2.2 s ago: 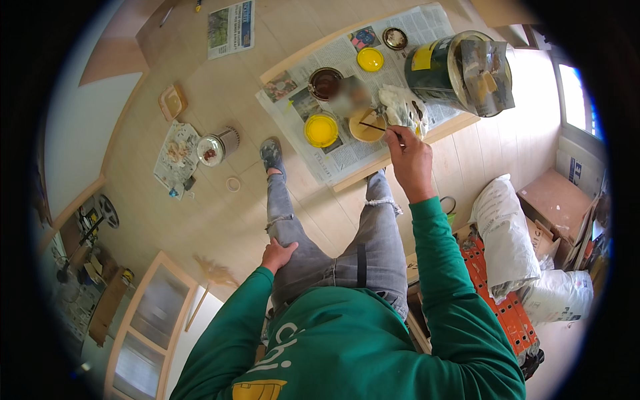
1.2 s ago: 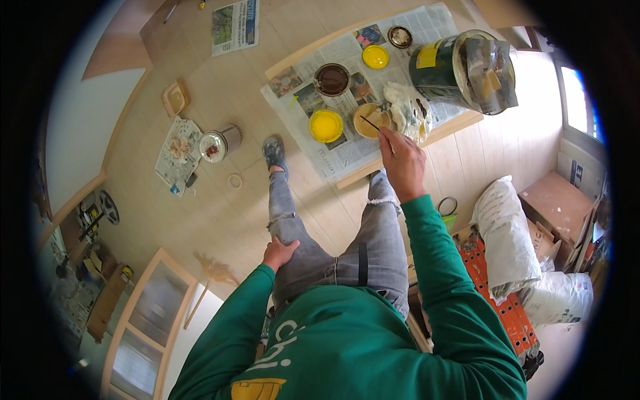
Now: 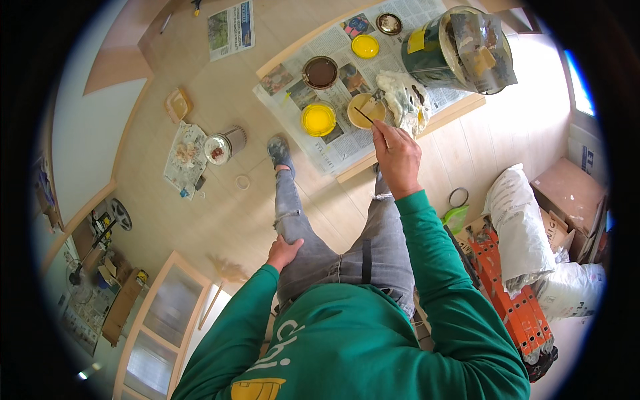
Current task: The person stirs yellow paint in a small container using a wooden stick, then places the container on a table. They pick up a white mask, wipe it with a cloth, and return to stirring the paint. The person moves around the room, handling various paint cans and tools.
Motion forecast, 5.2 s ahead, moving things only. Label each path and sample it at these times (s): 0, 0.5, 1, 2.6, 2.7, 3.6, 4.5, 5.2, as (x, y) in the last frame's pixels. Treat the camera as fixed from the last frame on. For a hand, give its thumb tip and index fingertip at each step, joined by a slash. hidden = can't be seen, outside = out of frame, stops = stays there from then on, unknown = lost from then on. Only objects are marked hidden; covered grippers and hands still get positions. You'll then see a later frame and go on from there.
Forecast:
thin dark-tipped stick: (370, 120) (369, 119) (372, 118) (403, 104) (403, 92) (389, 41) (394, 48) (394, 48)
small round container of ochre paint: (366, 111) (366, 111) (366, 111) (366, 111) (366, 111) (366, 111) (370, 123) (434, 157)
flat paint-coated stirring stick: (373, 101) (373, 101) (373, 101) (373, 101) (373, 101) (373, 101) (385, 114) (472, 176)
left hand: (302, 241)/(279, 236) (302, 241)/(279, 236) (301, 240)/(279, 236) (296, 242)/(277, 237) (296, 241)/(277, 236) (297, 236)/(280, 229) (360, 137)/(347, 121) (405, 175)/(387, 136)
right hand: (376, 131)/(377, 124) (374, 130)/(376, 124) (376, 129)/(379, 123) (416, 112)/(404, 118) (416, 105)/(403, 112) (395, 54)/(394, 56) (396, 122)/(394, 118) (499, 155)/(499, 154)

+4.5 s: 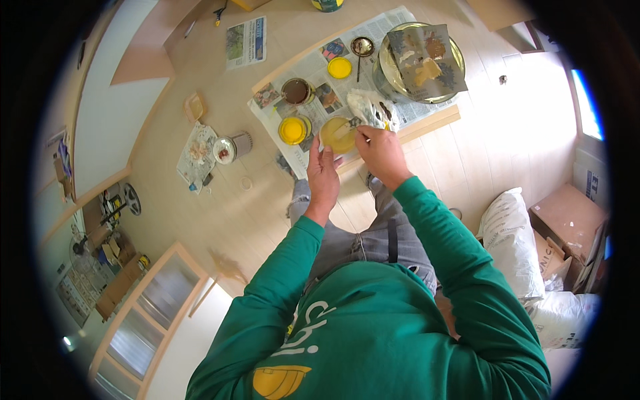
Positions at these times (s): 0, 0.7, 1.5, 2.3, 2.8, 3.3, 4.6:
small round container of ochre paint: (338, 135) (352, 160) (363, 160) (363, 164) (363, 169) (362, 174) (374, 177)
flat paint-coated stirring stick: (348, 127) (364, 169) (381, 167) (391, 170) (391, 177) (387, 182) (397, 189)
left hand: (329, 147)/(322, 133) (325, 171)/(320, 142) (332, 168)/(329, 137) (331, 173)/(329, 140) (331, 176)/(330, 143) (332, 180)/(330, 147) (348, 184)/(344, 150)
right hand: (357, 135)/(359, 131) (394, 149)/(405, 151) (409, 144)/(423, 148) (415, 148)/(429, 153) (415, 151)/(429, 156) (417, 153)/(430, 155) (427, 157)/(438, 162)

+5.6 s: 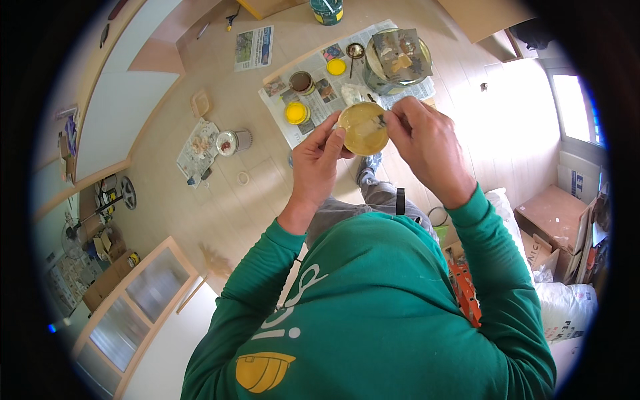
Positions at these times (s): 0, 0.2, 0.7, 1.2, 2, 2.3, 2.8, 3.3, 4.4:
small round container of ochre paint: (364, 128) (363, 129) (362, 130) (365, 131) (371, 128) (373, 128) (372, 125) (367, 124) (368, 115)
flat paint-coated stirring stick: (375, 124) (372, 113) (381, 113) (370, 112) (390, 123) (387, 123) (391, 124) (388, 108) (393, 97)
left hand: (339, 131)/(341, 114) (338, 130)/(339, 113) (337, 133)/(338, 114) (342, 132)/(341, 114) (349, 129)/(348, 111) (351, 129)/(350, 111) (348, 126)/(348, 109) (344, 125)/(344, 108) (340, 116)/(345, 97)
right hand: (396, 112)/(406, 116) (398, 108)/(408, 112) (399, 101)/(409, 104) (391, 102)/(399, 99) (406, 100)/(416, 102) (405, 102)/(414, 104) (407, 102)/(416, 104) (402, 97)/(411, 100) (408, 89)/(420, 89)

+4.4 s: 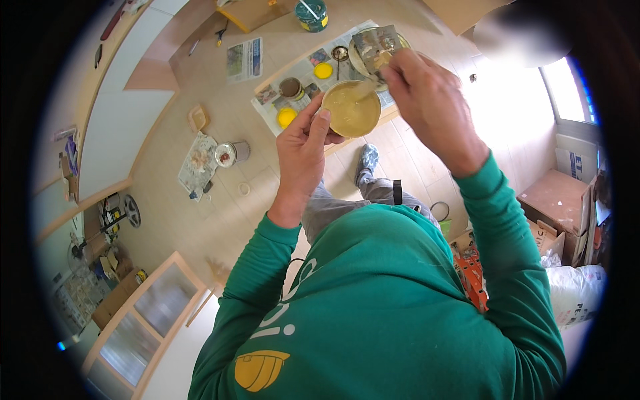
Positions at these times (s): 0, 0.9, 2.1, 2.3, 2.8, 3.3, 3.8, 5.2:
small round container of ochre paint: (351, 109) (357, 107) (350, 104) (351, 106) (362, 111) (363, 117) (355, 114) (356, 111)
flat paint-coated stirring stick: (369, 87) (375, 85) (376, 90) (374, 88) (361, 97) (368, 111) (376, 107) (375, 87)
left hand: (324, 112)/(328, 95) (329, 109)/(331, 92) (323, 107)/(321, 89) (327, 109)/(324, 90) (337, 115)/(335, 97) (339, 120)/(335, 100) (330, 119)/(326, 99) (330, 113)/(328, 95)
right hand: (382, 77)/(394, 77) (393, 72)/(402, 73) (414, 76)/(414, 78) (409, 75)/(412, 75) (382, 87)/(390, 87) (385, 92)/(393, 93) (391, 87)/(398, 86) (391, 77)/(400, 81)

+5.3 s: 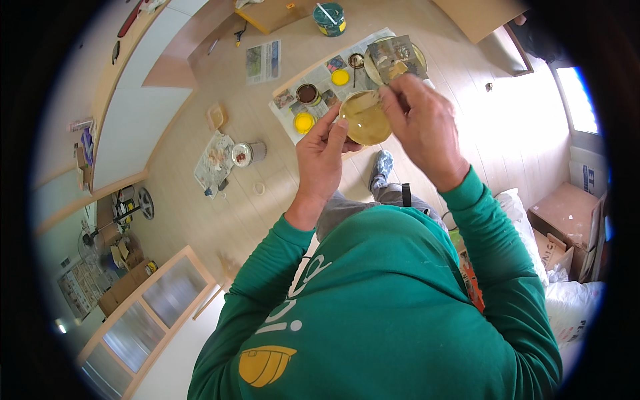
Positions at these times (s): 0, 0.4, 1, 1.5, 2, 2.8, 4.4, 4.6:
small round container of ochre paint: (366, 118) (364, 115) (363, 119) (360, 122) (361, 124) (372, 126) (146, 107) (140, 85)
flat paint-coated stirring stick: (372, 101) (385, 105) (383, 114) (381, 115) (384, 115) (386, 122) (131, 98) (132, 82)
left hand: (342, 122)/(342, 104) (340, 118)/(339, 101) (337, 124)/(336, 106) (335, 129)/(335, 111) (339, 131)/(335, 112) (347, 134)/(343, 115) (138, 118)/(144, 106) (131, 97)/(137, 88)
right hand: (395, 93)/(404, 97) (396, 98)/(404, 104) (409, 102)/(413, 107) (415, 107)/(412, 112) (414, 103)/(412, 113) (395, 103)/(402, 106) (131, 89)/(136, 85) (132, 71)/(137, 67)

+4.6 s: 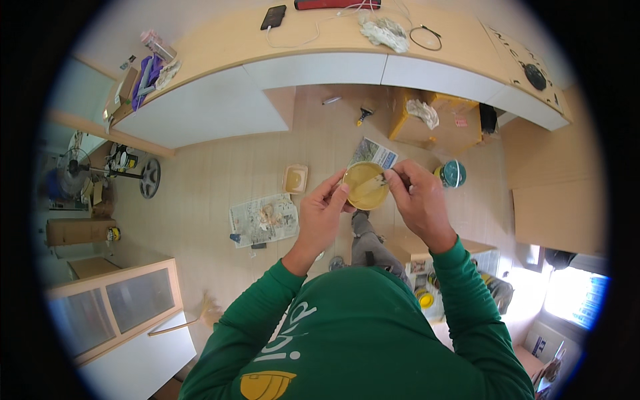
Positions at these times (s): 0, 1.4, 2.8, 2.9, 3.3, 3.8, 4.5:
small round container of ochre paint: (365, 186) (353, 74) (351, 78) stops
flat paint-coated stirring stick: (374, 183) (366, 68) (363, 68) (362, 67) (361, 67) (361, 69) (367, 70)
left hand: (344, 188)/(347, 173) (340, 71)/(343, 71) (338, 74)/(341, 74) (339, 74)/(341, 74) (338, 74)/(341, 74) (337, 75)/(340, 75) (342, 77)/(346, 76)
right hand: (393, 174)/(399, 176) (383, 64)/(380, 71) (378, 63)/(376, 70) (378, 63)/(375, 69) (377, 62)/(375, 68) (377, 64)/(374, 71) (377, 67)/(379, 72)

